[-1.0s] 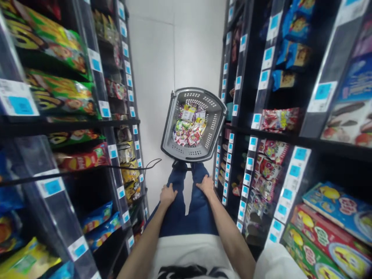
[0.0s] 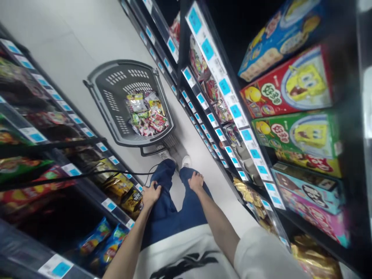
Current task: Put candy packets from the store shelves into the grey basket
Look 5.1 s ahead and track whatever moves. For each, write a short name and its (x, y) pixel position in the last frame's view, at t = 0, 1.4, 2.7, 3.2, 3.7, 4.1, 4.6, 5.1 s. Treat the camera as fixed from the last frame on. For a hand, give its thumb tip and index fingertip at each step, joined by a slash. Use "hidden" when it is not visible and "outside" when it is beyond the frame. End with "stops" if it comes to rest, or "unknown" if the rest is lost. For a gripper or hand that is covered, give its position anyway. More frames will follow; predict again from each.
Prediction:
grey shopping basket: (131, 105) (131, 105) (149, 136) (153, 148) (145, 150) stops
purple and white candy packet: hidden hidden hidden hidden hidden (162, 123) (149, 124) (151, 120)
left hand: (158, 183)/(156, 183) (128, 154)/(132, 154) (132, 151)/(132, 148) (135, 151)/(136, 151) (153, 138)/(151, 141) (154, 124)/(159, 125) (141, 120)/(137, 118) (145, 119)/(151, 116)
right hand: (190, 179)/(195, 172) (173, 143)/(173, 141) (172, 143)/(175, 144) (180, 151)/(181, 149) (183, 156)/(188, 149) (162, 133)/(165, 119) (155, 132)/(156, 124) (158, 129)/(161, 124)

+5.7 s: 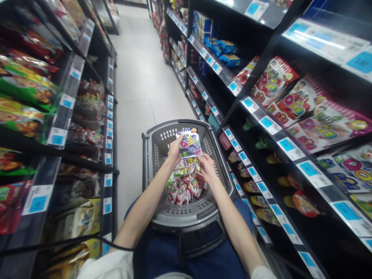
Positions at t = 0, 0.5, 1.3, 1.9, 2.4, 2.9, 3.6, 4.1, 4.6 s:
purple and white candy packet: (189, 143) (191, 147) (177, 152) (191, 144) (200, 152) (197, 160) outside outside (365, 160)
left hand: (184, 134)/(187, 137) (184, 136)/(187, 138) (178, 133)/(182, 135) (178, 135)/(179, 136) (196, 143)/(193, 145) (197, 147)/(194, 145) (205, 155)/(203, 157) (204, 160)/(203, 159) (202, 161)/(203, 162)
right hand: (196, 156)/(199, 153) (191, 159)/(193, 158) (192, 163)/(185, 163) (197, 152)/(196, 159) (188, 161)/(205, 147) (190, 176)/(190, 159) outside (357, 168)/outside (349, 169)/(366, 169)

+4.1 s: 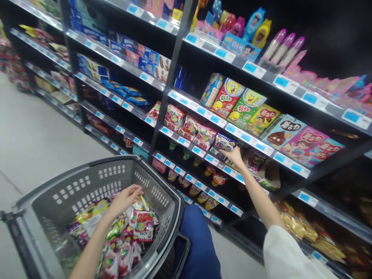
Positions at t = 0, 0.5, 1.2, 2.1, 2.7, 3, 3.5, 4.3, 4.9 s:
left hand: (144, 188)/(142, 190) (143, 192)/(143, 193) (144, 197)/(144, 198) (139, 200)/(141, 199) (138, 202)/(140, 200) (137, 202)/(140, 201) (132, 201)/(135, 200) (132, 210)/(132, 208) (131, 195)/(133, 194)
right hand: (220, 149)/(224, 144) (219, 151)/(223, 148) (224, 155)/(230, 155) (223, 151)/(223, 148) (217, 155)/(217, 152) (218, 154)/(217, 151) (216, 154)/(216, 150) (151, 228)/(143, 230) unknown

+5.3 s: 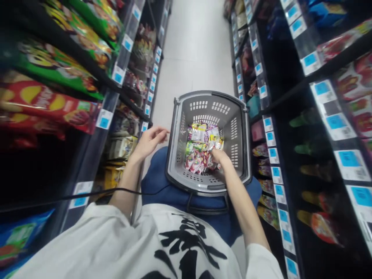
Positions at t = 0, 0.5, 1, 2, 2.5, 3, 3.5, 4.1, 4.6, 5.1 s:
red and white candy packet: (213, 161) (214, 159) (214, 158) (213, 152) (210, 138) (214, 132) (215, 132) (215, 141) (217, 146) (206, 143)
left hand: (166, 133)/(169, 135) (176, 186)/(176, 172) (155, 156)/(151, 149) (202, 222)/(210, 219) (201, 144)/(199, 130) (204, 143)/(205, 128) (204, 140)/(205, 123) (202, 150)/(208, 137) (202, 155)/(207, 141) (200, 153)/(205, 140)
right hand: (214, 159)/(211, 155) (214, 157)/(212, 156) (213, 155)/(211, 155) (213, 143)/(212, 143) (217, 134)/(218, 137) (225, 128)/(222, 133) (229, 124)/(225, 128) (229, 136)/(225, 138) (233, 142)/(228, 143) (227, 143)/(218, 141)

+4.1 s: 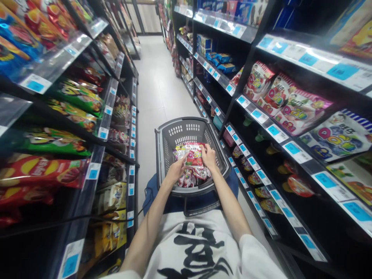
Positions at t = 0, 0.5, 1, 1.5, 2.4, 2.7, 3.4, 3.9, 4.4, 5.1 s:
red and white candy packet: (195, 154) (197, 157) (188, 158) (193, 156) (195, 162) (190, 158) (193, 160) (202, 159) (264, 86) (270, 95)
left hand: (187, 166)/(188, 153) (189, 169)/(188, 156) (186, 168)/(186, 155) (186, 165)/(189, 172) (190, 172)/(185, 155) (189, 170)/(187, 161) (181, 171)/(189, 159) (190, 169)/(195, 162) (190, 170)/(196, 171) (190, 170)/(195, 171)
right hand: (202, 146)/(202, 149) (206, 148)/(204, 151) (201, 150)/(196, 153) (204, 149)/(202, 154) (196, 161)/(194, 161) (197, 154)/(199, 148) (194, 167)/(197, 163) (205, 162)/(202, 155) (273, 93)/(276, 84) (273, 105)/(279, 88)

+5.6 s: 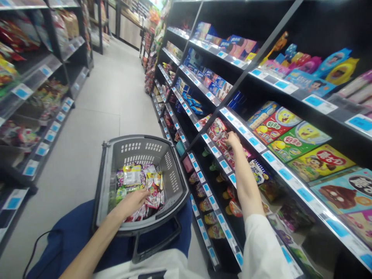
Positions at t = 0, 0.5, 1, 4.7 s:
left hand: (146, 196)/(151, 197) (146, 196)/(152, 197) (145, 196)/(150, 197) (147, 227)/(147, 222)
right hand: (224, 141)/(227, 137) (220, 143)/(218, 142) (220, 145)/(220, 143) (154, 202)/(157, 199)

